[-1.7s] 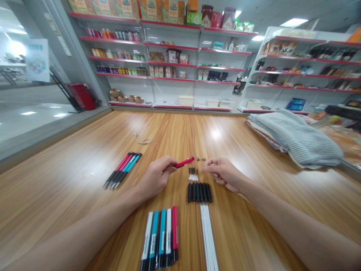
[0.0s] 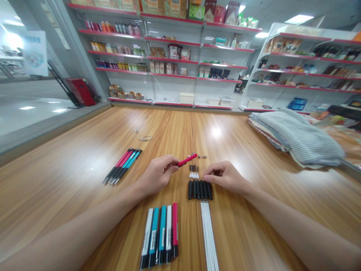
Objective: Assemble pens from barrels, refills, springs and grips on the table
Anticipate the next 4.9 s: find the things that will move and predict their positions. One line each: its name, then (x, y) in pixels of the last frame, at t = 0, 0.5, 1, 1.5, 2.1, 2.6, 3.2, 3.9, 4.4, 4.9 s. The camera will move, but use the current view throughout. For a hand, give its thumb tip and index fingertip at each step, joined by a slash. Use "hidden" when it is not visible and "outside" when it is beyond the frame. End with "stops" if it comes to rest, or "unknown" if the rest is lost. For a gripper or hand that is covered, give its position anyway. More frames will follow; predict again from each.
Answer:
pink pen barrel: (186, 160) (183, 157) (184, 156) (184, 156) (183, 156) (186, 161) (188, 166) (189, 168) stops
small white plastic pen insert: (198, 175) (198, 175) (198, 175) (198, 175) (201, 169) (203, 167) (203, 166) (201, 167) (201, 167) hidden
right hand: (205, 179)/(204, 180) (201, 177)/(198, 177) (202, 173)/(199, 174) (206, 171)/(200, 174) (205, 172)/(203, 172) (207, 168)/(205, 169) (208, 168)/(209, 165) (206, 167)/(207, 169) (206, 167)/(207, 169) (203, 172)/(205, 172)

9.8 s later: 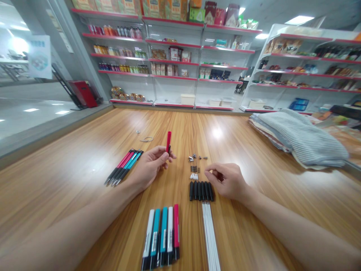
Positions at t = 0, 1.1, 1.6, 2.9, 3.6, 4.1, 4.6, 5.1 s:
pink pen barrel: (169, 144) (180, 155) (186, 162) (186, 160) (188, 163) stops
white pen refill: (214, 236) (252, 209) (222, 165) (214, 153) (200, 159) stops
left hand: (169, 155)/(171, 153) (177, 164)/(177, 163) (179, 169)/(181, 169) (179, 166)/(180, 167) (179, 168)/(181, 168) (179, 168)/(180, 168) (177, 167)/(180, 169) (176, 166)/(178, 170)
right hand: (209, 175)/(209, 175) (253, 212)/(254, 210) (227, 166)/(224, 169) (220, 153)/(217, 155) (204, 162)/(202, 159) (211, 156)/(211, 162) (210, 156)/(211, 165) (210, 157)/(210, 165)

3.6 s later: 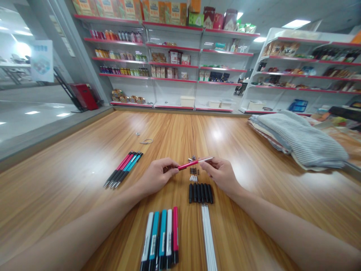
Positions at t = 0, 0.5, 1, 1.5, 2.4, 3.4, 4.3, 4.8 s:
pink pen barrel: (187, 165) (187, 165) (186, 166) (185, 165) (182, 162) (180, 162) (180, 161) (182, 164)
left hand: (179, 170)/(180, 170) (178, 170)/(179, 170) (177, 169)/(179, 171) (175, 168)/(177, 173) (173, 163)/(176, 166) (171, 162)/(175, 161) (170, 161)/(174, 160) (172, 163)/(177, 163)
right hand: (204, 164)/(202, 161) (211, 158)/(211, 164) (209, 158)/(210, 167) (209, 159)/(210, 167) (207, 160)/(208, 169) (205, 164)/(204, 168) (203, 165)/(204, 167) (204, 164)/(208, 174)

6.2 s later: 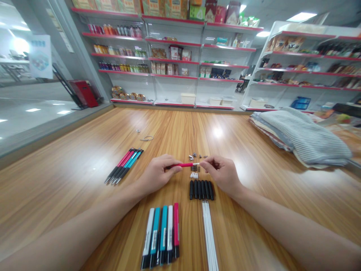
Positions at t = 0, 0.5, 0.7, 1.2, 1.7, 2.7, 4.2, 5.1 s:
pink pen barrel: (181, 166) (175, 169) (173, 171) (172, 171) (171, 172) (171, 174) hidden hidden
white pen refill: (194, 164) (190, 170) (186, 166) (184, 167) (184, 169) (185, 170) stops
small metal spring: hidden hidden (199, 168) (199, 168) (199, 169) (194, 170) (190, 171) (190, 171)
left hand: (181, 168)/(184, 166) (181, 173)/(190, 170) (182, 170)/(185, 170) (181, 170)/(183, 173) (182, 171)/(183, 174) (183, 172)/(184, 174) (185, 173)/(185, 176) (184, 174)/(184, 177)
right hand: (203, 163)/(204, 167) (205, 160)/(203, 169) (204, 162)/(202, 163) (203, 169)/(200, 170) (204, 168)/(203, 169) (199, 172)/(196, 171) (206, 164)/(205, 162) (217, 183)/(213, 180)

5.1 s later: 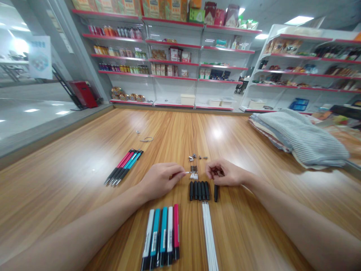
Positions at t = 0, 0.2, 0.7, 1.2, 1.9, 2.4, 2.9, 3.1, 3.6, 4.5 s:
black pen grip: (217, 193) (217, 193) (215, 193) (210, 176) (207, 225) (203, 267) (210, 166) (210, 158) (204, 166) (201, 168)
right hand: (217, 184)/(212, 181) (217, 186)/(213, 187) (223, 192)/(213, 194) (209, 178)/(215, 174) (210, 213)/(213, 196) outside/(210, 248) (209, 168)/(209, 172) (211, 157)/(210, 161) (205, 169)/(204, 165) (201, 173)/(198, 169)

